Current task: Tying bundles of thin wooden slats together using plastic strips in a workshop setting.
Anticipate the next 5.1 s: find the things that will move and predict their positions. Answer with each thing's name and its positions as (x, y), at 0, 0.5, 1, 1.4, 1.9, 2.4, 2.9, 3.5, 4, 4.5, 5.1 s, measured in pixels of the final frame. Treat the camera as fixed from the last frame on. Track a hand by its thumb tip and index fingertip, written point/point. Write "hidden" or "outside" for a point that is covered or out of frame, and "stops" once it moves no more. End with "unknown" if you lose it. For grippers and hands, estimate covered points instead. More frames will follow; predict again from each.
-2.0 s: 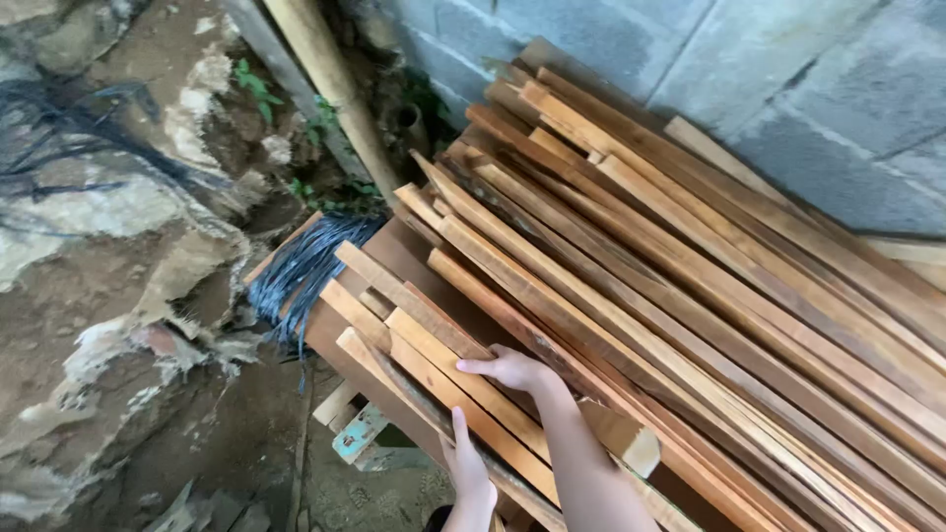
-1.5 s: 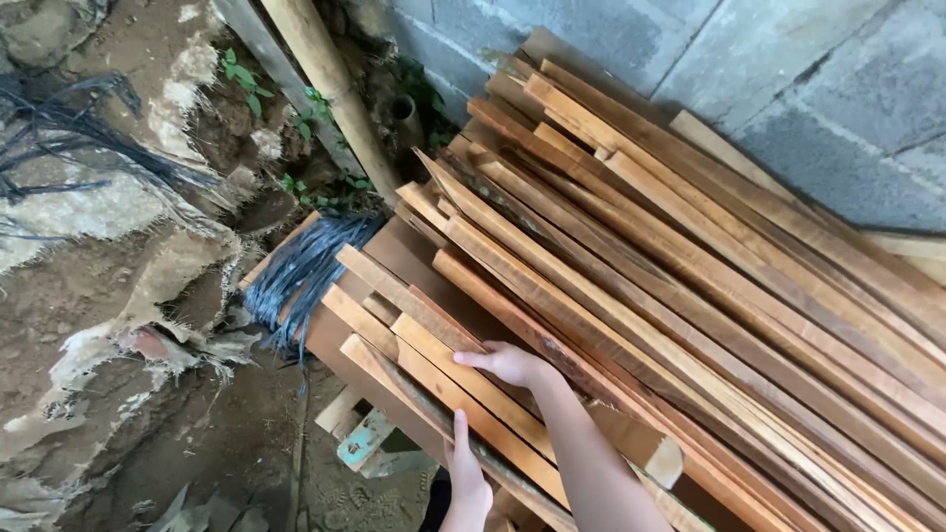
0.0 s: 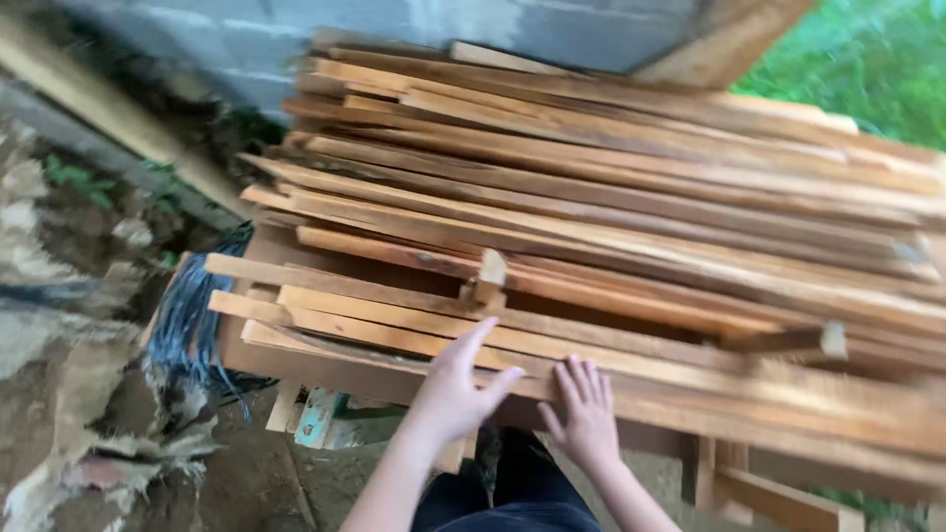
bundle of thin wooden slats: (569, 372) (594, 371) (589, 369) (602, 373) (590, 371) (591, 373) (592, 375) (596, 376) (602, 372) (613, 367) (599, 372)
left hand: (515, 372)/(492, 320) (565, 409)/(582, 341) (563, 400)/(598, 337) (572, 403)/(605, 339) (574, 407)/(606, 339) (575, 412)/(606, 339) (570, 410)/(604, 339) (571, 412)/(604, 341) (567, 402)/(608, 344) (599, 410)/(612, 342) (612, 331)/(578, 335)
right hand: (541, 408)/(561, 363) (581, 409)/(623, 362) (639, 419)/(639, 412) (661, 440)/(647, 434) (664, 444)/(653, 436) (651, 441)/(653, 455) (602, 427)/(591, 419) (622, 422)/(622, 423) (618, 424)/(611, 442) (622, 363)/(651, 335) (616, 329)/(629, 349)

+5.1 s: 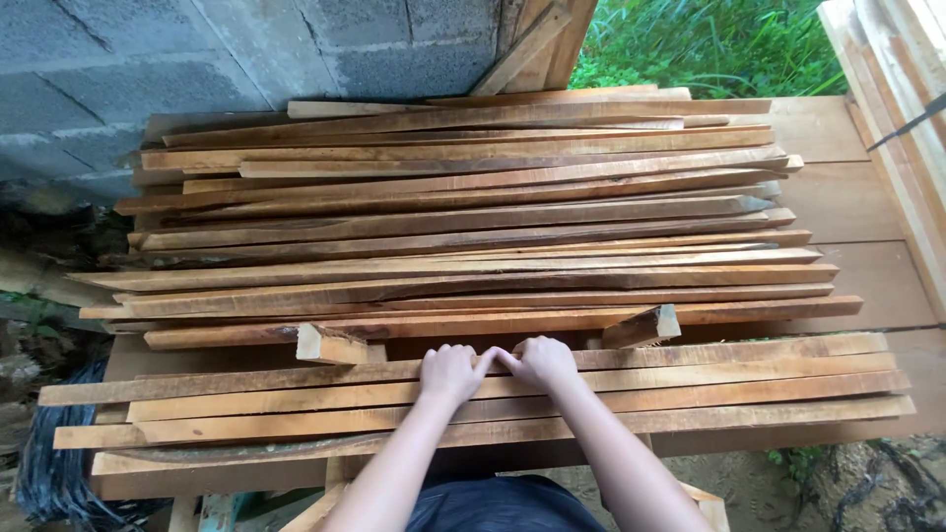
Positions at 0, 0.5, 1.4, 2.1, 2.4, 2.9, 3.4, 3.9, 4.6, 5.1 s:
bundle of thin wooden slats: (492, 399) (492, 414) (490, 422) (480, 421) (485, 425) (491, 422) (481, 423) (488, 428) stops
left hand: (495, 354)/(472, 364) (476, 367)/(468, 379) (492, 394)/(476, 386) (479, 402)/(473, 387) (479, 402)/(475, 387) (483, 399)/(477, 386) (492, 383)/(470, 386) (499, 446)/(467, 378) (484, 467)/(472, 388) (469, 466)/(476, 394)
right hand: (493, 354)/(518, 367) (491, 375)/(518, 386) (506, 371)/(515, 375) (495, 361)/(514, 372) (499, 377)/(514, 382) (474, 373)/(476, 379) (487, 368)/(513, 389) (490, 412)/(509, 365) (486, 449)/(513, 381) (503, 466)/(506, 390)

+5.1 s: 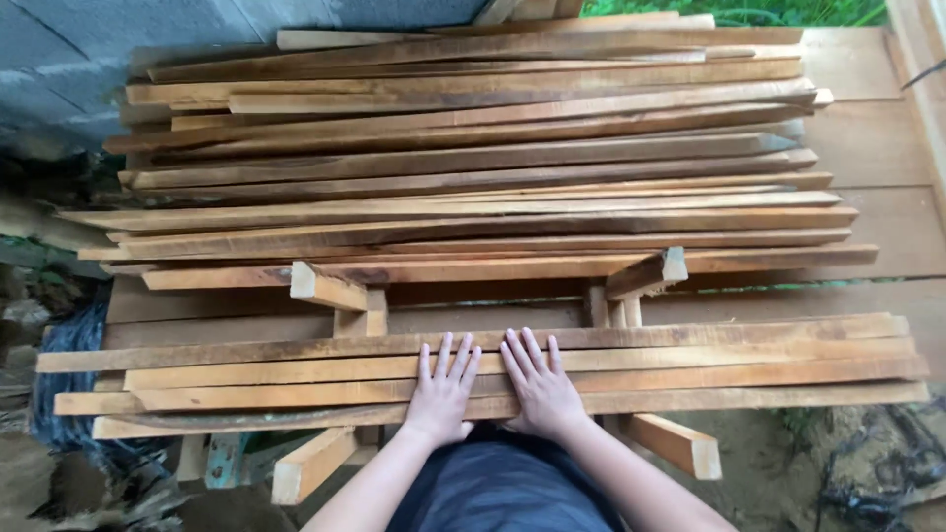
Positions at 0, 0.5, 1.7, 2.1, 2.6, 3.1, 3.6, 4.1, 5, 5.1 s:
bundle of thin wooden slats: (489, 375) (491, 373) (487, 378) (491, 374) (492, 375) (493, 359) (489, 349) (486, 344) (486, 353) (482, 351)
left hand: (468, 418)/(475, 348) (473, 418)/(476, 349) (473, 418)/(477, 352) (452, 385)/(456, 377) (396, 378)/(407, 387) (389, 357)/(405, 363) (388, 356)/(404, 358) (423, 375)/(421, 381) (486, 393)/(468, 322) (487, 393)/(468, 322)
right hand: (502, 418)/(506, 343) (477, 328)/(514, 341) (467, 304)/(478, 304) (574, 396)/(561, 420) (579, 380)/(570, 391) (577, 360)/(569, 370) (584, 353)/(567, 364) (597, 355)/(581, 360) (499, 347)/(530, 304) (501, 346)/(531, 303)

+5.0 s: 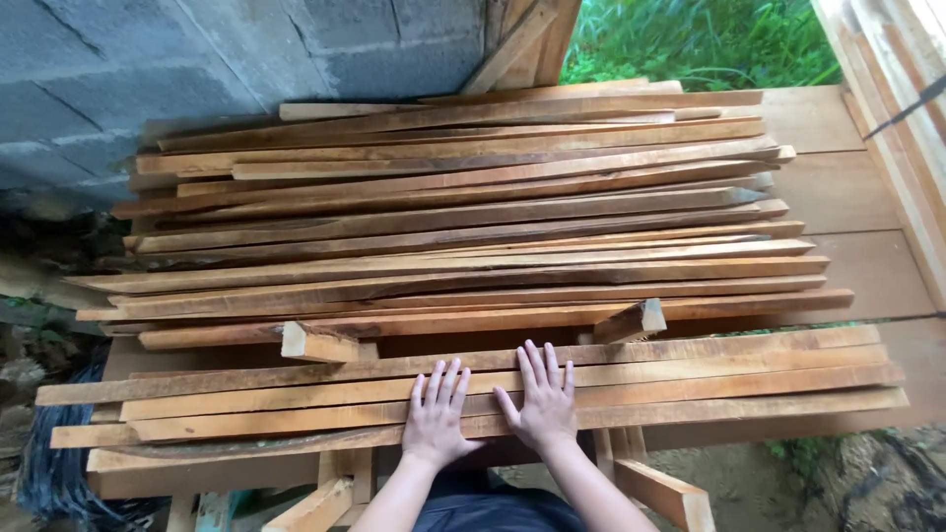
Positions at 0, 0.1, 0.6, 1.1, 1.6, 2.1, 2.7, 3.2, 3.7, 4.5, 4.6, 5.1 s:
bundle of thin wooden slats: (485, 396) (481, 394) (498, 383) (498, 383) (467, 404) (442, 404) (406, 402) stops
dark plastic tying strip: hidden hidden hidden hidden hidden hidden hidden hidden (118, 481) (170, 385) (192, 363) (197, 380)
left hand: (485, 438)/(464, 367) (485, 438)/(465, 367) (496, 463)/(474, 415) (215, 477)/(206, 475) (261, 437)/(278, 447) (267, 426)/(283, 440) (243, 455)/(270, 450) (120, 500)/(127, 493) (82, 491)/(83, 475) (112, 482)/(114, 467) (116, 481)/(114, 466) (138, 466)/(159, 458)
right hand: (496, 392)/(524, 348) (497, 390)/(525, 347) (503, 390)/(527, 355) (281, 424)/(269, 381) (236, 425)/(288, 385) (224, 410)/(282, 392) (236, 401)/(273, 368) outside/(53, 517) (112, 458)/(125, 461) (185, 388)/(192, 389) (210, 364)/(223, 359) (233, 374)/(240, 370)

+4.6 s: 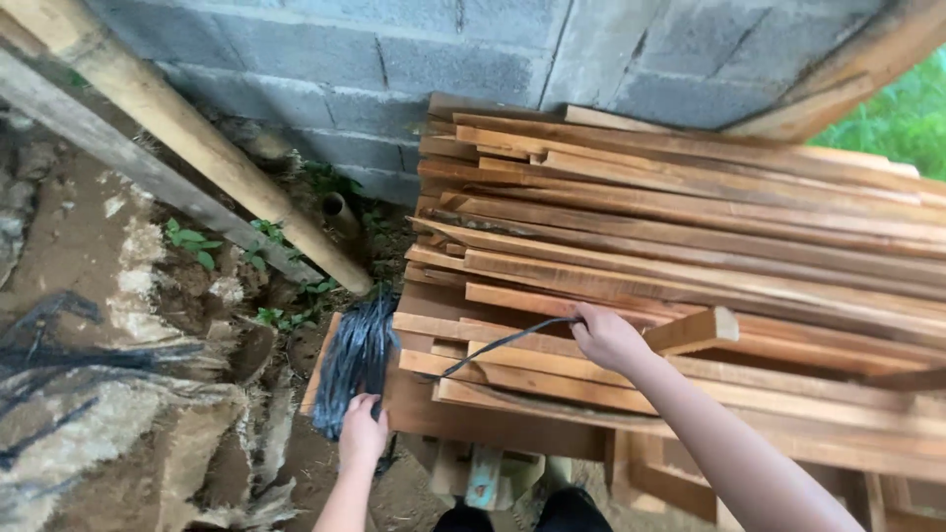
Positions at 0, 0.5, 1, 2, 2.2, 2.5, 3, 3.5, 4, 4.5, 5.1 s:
dark plastic tying strip: (550, 321) (562, 338) (559, 361) (544, 315) (567, 329) (577, 336) (595, 350) (614, 363) (634, 350) (584, 454) (599, 454)
left hand: (384, 413)/(378, 399) (491, 403)/(496, 400) (496, 349)/(497, 354) (519, 392)/(507, 390) (504, 424)/(498, 426) (533, 429)/(558, 435) (545, 435)/(563, 427) (562, 449)/(582, 450) (572, 456)/(586, 467) (571, 484)/(585, 488) (584, 489)/(597, 490)
right hand: (578, 326)/(579, 324) (600, 340)/(600, 337) (588, 362)/(595, 362) (573, 312)/(570, 308) (575, 330)/(566, 334) (557, 321)/(562, 334) (564, 338)/(576, 345) (601, 363)/(602, 347) (628, 370)/(627, 360) (640, 368)/(633, 363) (647, 373)/(636, 365)

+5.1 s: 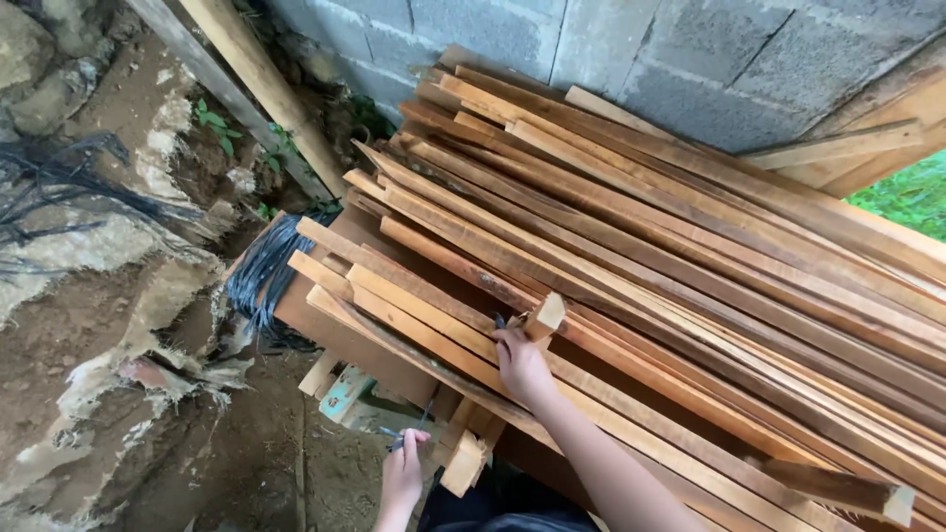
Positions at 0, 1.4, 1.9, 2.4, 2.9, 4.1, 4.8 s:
dark plastic tying strip: (429, 406) (452, 351) (448, 359) (453, 351) (460, 328) (453, 350) (470, 333)
left hand: (410, 435)/(427, 445) (464, 343)/(463, 361) (491, 301)/(478, 309) (489, 288)/(474, 301) (469, 329)/(463, 332) (461, 328)/(465, 327) (468, 332)/(460, 357)
right hand: (499, 347)/(493, 336) (480, 300)/(474, 300) (474, 322)/(473, 323) (472, 314)/(471, 318) (474, 304)/(479, 299) (469, 327)/(464, 318) (483, 301)/(495, 310)

